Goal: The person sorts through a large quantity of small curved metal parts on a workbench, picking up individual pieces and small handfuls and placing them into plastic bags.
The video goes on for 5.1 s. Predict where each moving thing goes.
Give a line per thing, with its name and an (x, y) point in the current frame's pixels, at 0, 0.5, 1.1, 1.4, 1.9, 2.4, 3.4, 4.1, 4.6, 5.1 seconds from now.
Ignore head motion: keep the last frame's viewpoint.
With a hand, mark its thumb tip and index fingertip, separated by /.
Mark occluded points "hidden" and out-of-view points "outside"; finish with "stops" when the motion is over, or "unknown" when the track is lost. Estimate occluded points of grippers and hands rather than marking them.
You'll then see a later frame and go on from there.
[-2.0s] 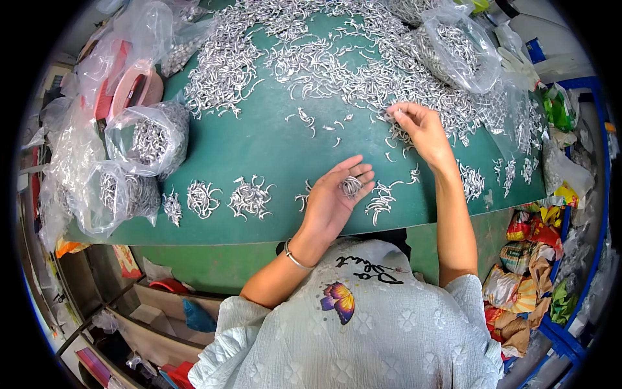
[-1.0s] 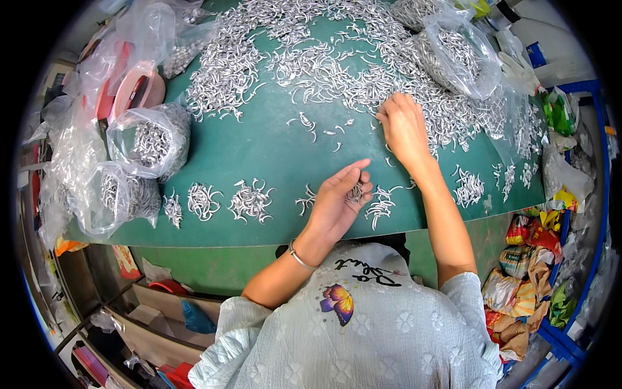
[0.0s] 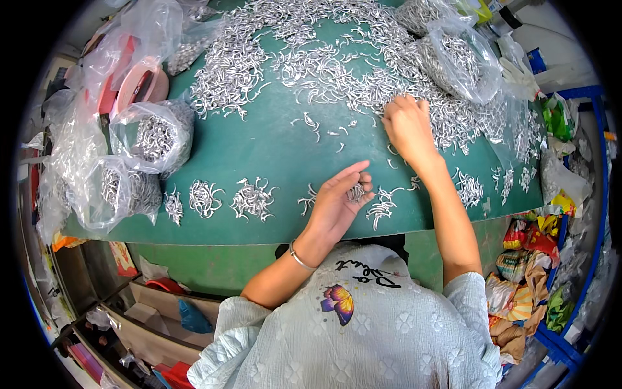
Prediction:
bunch of curved metal parts: (356, 193) (354, 190) (371, 180) (372, 181) (355, 198) (344, 206) (352, 207) (355, 205) (350, 205) (359, 200)
left hand: (357, 174)/(366, 162) (353, 173)/(363, 161) (368, 163)/(377, 154) (369, 165)/(378, 157) (356, 180)/(365, 167) (345, 187)/(356, 175) (353, 188)/(363, 178) (359, 180)/(369, 178) (354, 180)/(363, 177) (361, 180)/(368, 171)
right hand: (387, 119)/(389, 117) (382, 144)/(386, 138) (378, 107)/(382, 105) (396, 147)/(399, 144) (402, 149)/(400, 135) (393, 188)/(392, 185) (395, 173)/(400, 163) (389, 149)/(397, 131) (409, 102)/(399, 91) (385, 135)/(390, 131)

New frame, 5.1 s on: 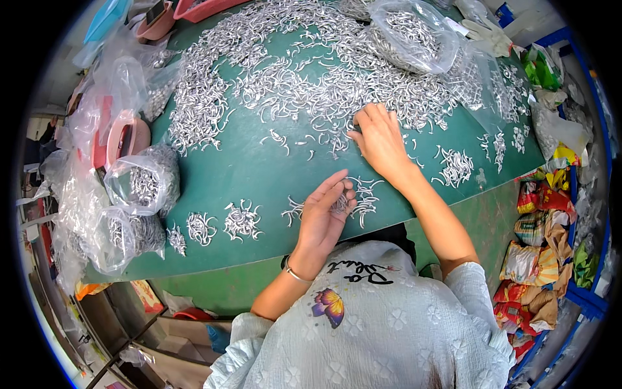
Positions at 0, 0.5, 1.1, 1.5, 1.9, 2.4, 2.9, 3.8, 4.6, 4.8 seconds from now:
bunch of curved metal parts: (341, 202) (337, 203) (341, 193) (339, 192) (338, 204) (338, 196) (323, 198) (335, 197) (334, 197) (334, 202)
left hand: (338, 182)/(345, 171) (332, 182)/(343, 171) (332, 177)/(344, 166) (329, 173)/(341, 165) (334, 183)/(343, 174) (326, 179)/(343, 170) (310, 182)/(322, 172) (322, 179)/(339, 170) (317, 178)/(339, 166) (322, 182)/(342, 171)
right hand: (355, 131)/(359, 126) (359, 141)/(362, 136) (356, 148)/(361, 144) (349, 184)/(356, 176) (353, 142)/(356, 140) (356, 166)/(357, 169) (363, 171)/(368, 167) (362, 135)/(361, 122) (350, 175)/(344, 164) (342, 198)/(338, 189)

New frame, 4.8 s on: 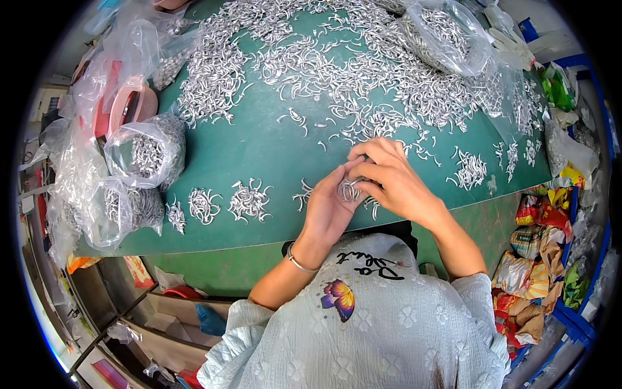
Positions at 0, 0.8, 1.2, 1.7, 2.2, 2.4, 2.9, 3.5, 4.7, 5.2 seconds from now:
bunch of curved metal parts: (349, 190) (347, 193) (353, 185) (344, 195) (294, 260) (317, 243) (314, 240) (244, 267) hidden hidden
pile of C-shaped metal parts: (204, 205) (204, 205) (204, 205) (204, 205) (204, 205) (204, 205) (204, 205) (210, 206) (207, 171) hidden
left hand: (338, 167)/(360, 158) (343, 166)/(356, 162) (344, 162)/(361, 158) (337, 170)/(354, 167) (281, 240)/(298, 240) (302, 226)/(323, 225) (308, 223)/(319, 220) (229, 255)/(238, 252) (94, 204)/(92, 192) (122, 221)/(112, 229)
right hand: (359, 186)/(356, 176) (376, 126)/(378, 124) (389, 145)/(389, 145) (393, 163)/(392, 157) (313, 219)/(308, 174) (307, 223)/(297, 191) (310, 254)/(291, 242) (217, 220)/(195, 198) (188, 164)/(205, 164) (84, 193)/(106, 194)

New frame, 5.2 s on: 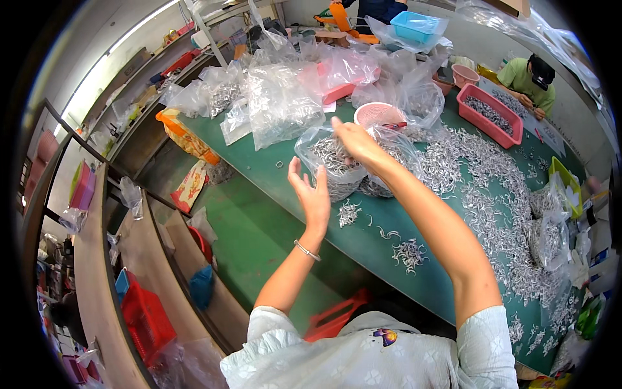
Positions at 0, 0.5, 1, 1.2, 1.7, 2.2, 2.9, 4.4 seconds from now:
left hand: (319, 167)/(295, 158) (340, 215)/(324, 201) (379, 239)/(381, 221) (383, 245)/(388, 219) (385, 238)/(389, 230) (381, 235)/(383, 231) (381, 236)/(383, 231) (352, 265)/(366, 279)
right hand: (332, 119)/(333, 141) (376, 222)/(380, 216) (390, 237)/(389, 226) (391, 236)/(392, 225) (393, 252)/(400, 241) (386, 247)/(390, 241) (387, 243)/(391, 240) (369, 247)/(370, 234)

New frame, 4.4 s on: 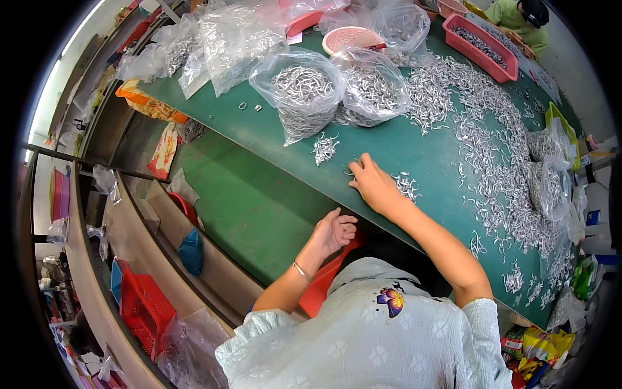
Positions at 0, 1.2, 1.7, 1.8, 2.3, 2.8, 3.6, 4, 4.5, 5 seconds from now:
larger pile of curved metal parts: (404, 188) (404, 188) (404, 188) (404, 188) (404, 188) (404, 188) (384, 211) (383, 243) (370, 170) hidden
left hand: (337, 205)/(354, 220) (251, 65)/(270, 78) (292, 59)/(285, 67) (277, 52)/(273, 54) (339, 210)/(342, 204) (380, 243)/(383, 255) (382, 220)/(406, 249) (387, 237)/(403, 250) (370, 155)/(387, 154) (347, 74)/(353, 64)
right hand: (353, 185)/(353, 169) outside outside outside outside outside (375, 233)/(371, 211) (362, 269)/(360, 256) (417, 237)/(419, 227) (416, 215)/(412, 205)

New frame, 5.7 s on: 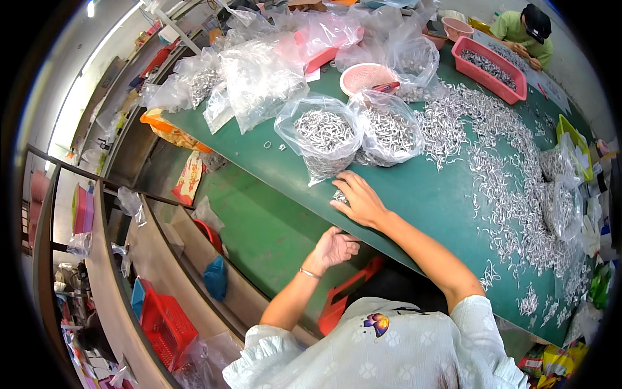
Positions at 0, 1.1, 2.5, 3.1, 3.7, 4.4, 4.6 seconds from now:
small pile of short metal parts: (341, 197) (339, 247) hidden hidden hidden hidden hidden
loose pile of long metal parts: (489, 275) (489, 275) hidden (456, 315) (555, 152) hidden hidden
left hand: (341, 225)/(359, 235) (337, 232)/(346, 237) (442, 271)/(459, 282) (453, 300)/(452, 308) (565, 147)/(569, 152) (579, 150)/(571, 143) (568, 235)/(558, 239)
right hand: (334, 206)/(335, 186) (350, 274)/(348, 268) (443, 300)/(453, 280) (492, 314)/(501, 307) (511, 323)/(520, 319) (514, 331)/(522, 327) (520, 318)/(533, 311)

